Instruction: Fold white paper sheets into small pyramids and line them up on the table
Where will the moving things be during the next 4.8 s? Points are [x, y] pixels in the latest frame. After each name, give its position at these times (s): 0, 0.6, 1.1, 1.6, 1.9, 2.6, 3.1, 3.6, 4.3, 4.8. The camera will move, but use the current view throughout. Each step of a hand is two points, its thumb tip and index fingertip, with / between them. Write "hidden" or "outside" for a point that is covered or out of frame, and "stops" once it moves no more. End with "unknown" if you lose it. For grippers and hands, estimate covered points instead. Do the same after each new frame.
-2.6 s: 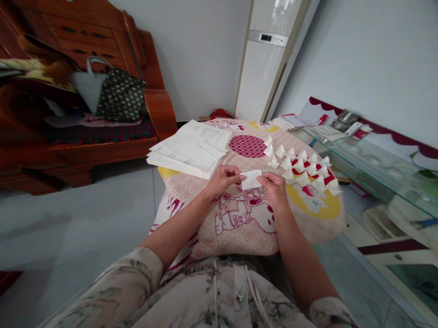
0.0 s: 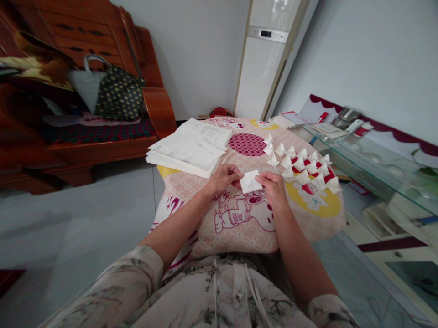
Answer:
small folded white paper: [250, 181] [248, 180] [249, 179] [245, 176] [242, 177] [252, 178] [250, 183] [248, 180] [246, 185] [247, 186]
left hand: [247, 175]/[239, 178] [251, 178]/[245, 184] [253, 189]/[244, 191] [240, 168]/[235, 174] [239, 168]/[233, 173] [247, 184]/[252, 184] [245, 189]/[249, 191] [247, 189]/[247, 191] [241, 179]/[238, 183] [241, 181]/[237, 183]
right hand: [256, 177]/[256, 180] [253, 175]/[254, 180] [255, 175]/[256, 179] [250, 184]/[250, 187] [248, 184]/[247, 192] [247, 186]/[247, 189] [256, 186]/[252, 184] [251, 185]/[252, 192] [253, 182]/[254, 187] [253, 182]/[257, 186]

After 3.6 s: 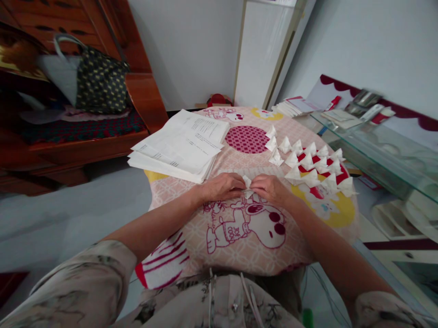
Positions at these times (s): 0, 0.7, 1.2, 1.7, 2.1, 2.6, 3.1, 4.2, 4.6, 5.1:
left hand: [246, 195]/[246, 196] [239, 182]/[237, 187] [239, 183]/[235, 186] [238, 182]/[232, 185] [235, 177]/[240, 179] [240, 192]/[246, 192] stops
right hand: [251, 190]/[252, 197] [252, 186]/[254, 191] [253, 184]/[258, 190] [252, 183]/[258, 189] [252, 183]/[257, 189] [255, 180]/[261, 190] [255, 183]/[260, 190] [258, 187]/[259, 188] [255, 184]/[257, 187] [248, 182]/[251, 184]

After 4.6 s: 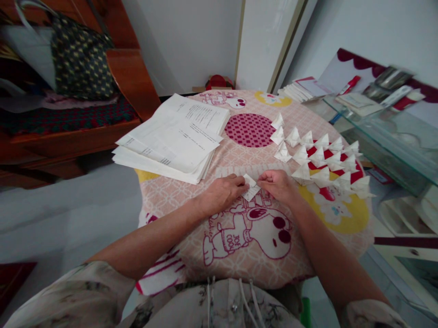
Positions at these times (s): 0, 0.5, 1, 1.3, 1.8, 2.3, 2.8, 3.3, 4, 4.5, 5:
small folded white paper: [250, 188] [251, 188] [251, 189] [251, 189] [251, 188] [250, 188] [251, 187] [247, 188] [249, 181] [252, 178] [254, 179]
left hand: [241, 193]/[245, 192] [242, 193]/[245, 191] [241, 194]/[245, 191] [243, 195]/[247, 191] [242, 194]/[249, 192] [241, 194]/[250, 190] [240, 193]/[250, 190] [242, 184]/[250, 172] [253, 173]/[243, 176] [252, 176]/[247, 179] [246, 177]/[244, 177]
right hand: [258, 183]/[259, 186] [250, 180]/[254, 183] [247, 178]/[250, 182] [247, 178]/[249, 182] [252, 178]/[253, 180] [256, 186]/[258, 185] [263, 180]/[266, 183] [252, 183]/[254, 184] [251, 178]/[257, 182] [252, 174]/[253, 178] [255, 175]/[259, 180]

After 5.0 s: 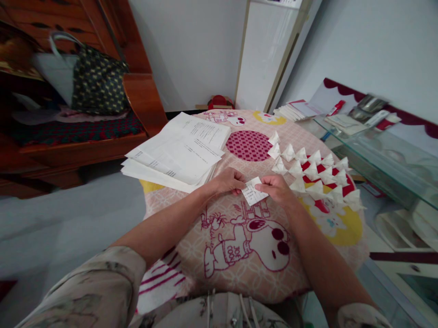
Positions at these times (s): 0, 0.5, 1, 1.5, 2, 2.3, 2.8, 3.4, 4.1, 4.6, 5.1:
small folded white paper: [254, 190] [255, 189] [248, 187] [248, 185] [255, 176] [255, 174] [247, 176] [242, 187] stops
left hand: [246, 189]/[244, 189] [251, 180]/[246, 184] [252, 185]/[249, 187] [251, 184]/[249, 186] [247, 174]/[245, 173] [254, 174]/[251, 179] [247, 173]/[242, 179] [238, 182]/[236, 185] [235, 190]/[234, 194] stops
right hand: [254, 187]/[258, 192] [256, 185]/[257, 189] [253, 187]/[257, 193] [261, 183]/[264, 188] [259, 177]/[260, 183] [259, 179]/[256, 183] [252, 185]/[245, 176] [251, 194]/[249, 201] [252, 188]/[250, 189] [253, 185]/[252, 189] [253, 184]/[252, 189]

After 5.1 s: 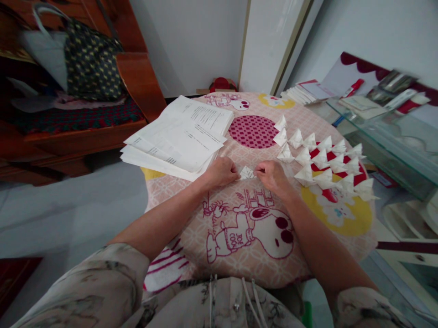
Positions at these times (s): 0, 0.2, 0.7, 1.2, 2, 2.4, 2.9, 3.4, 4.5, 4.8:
left hand: [237, 176]/[233, 181] [237, 176]/[233, 181] [237, 175]/[244, 174] [244, 181]/[248, 183] [240, 175]/[249, 169] [243, 175]/[243, 176] [249, 177]/[240, 181] [248, 183]/[245, 185] [253, 183]/[248, 186] [249, 181]/[243, 185]
right hand: [257, 172]/[256, 177] [256, 172]/[255, 177] [256, 172]/[255, 176] [256, 172]/[256, 174] [254, 176]/[256, 176] [251, 178]/[253, 175] [250, 178]/[254, 184] [248, 178]/[253, 184] [250, 178]/[254, 185] [258, 179]/[263, 183]

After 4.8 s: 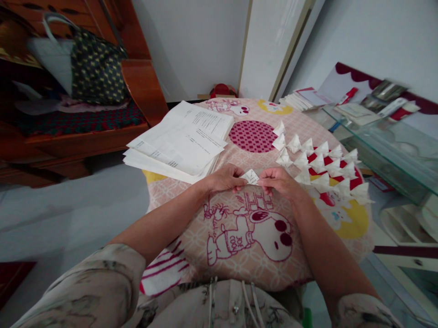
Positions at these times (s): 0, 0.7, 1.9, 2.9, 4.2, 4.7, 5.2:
small folded white paper: [250, 178] [255, 171] [251, 175] [246, 167] [245, 171] [251, 173] [255, 170]
left hand: [248, 185]/[243, 188] [244, 166]/[241, 171] [253, 177]/[253, 178] [247, 162]/[247, 163] [247, 163]/[243, 167] [248, 163]/[246, 169] [251, 171]/[251, 170]
right hand: [258, 182]/[263, 187] [261, 177]/[267, 183] [258, 176]/[254, 169] [252, 177]/[252, 173] [248, 180]/[248, 173] [251, 174]/[252, 177] [254, 171]/[256, 175]

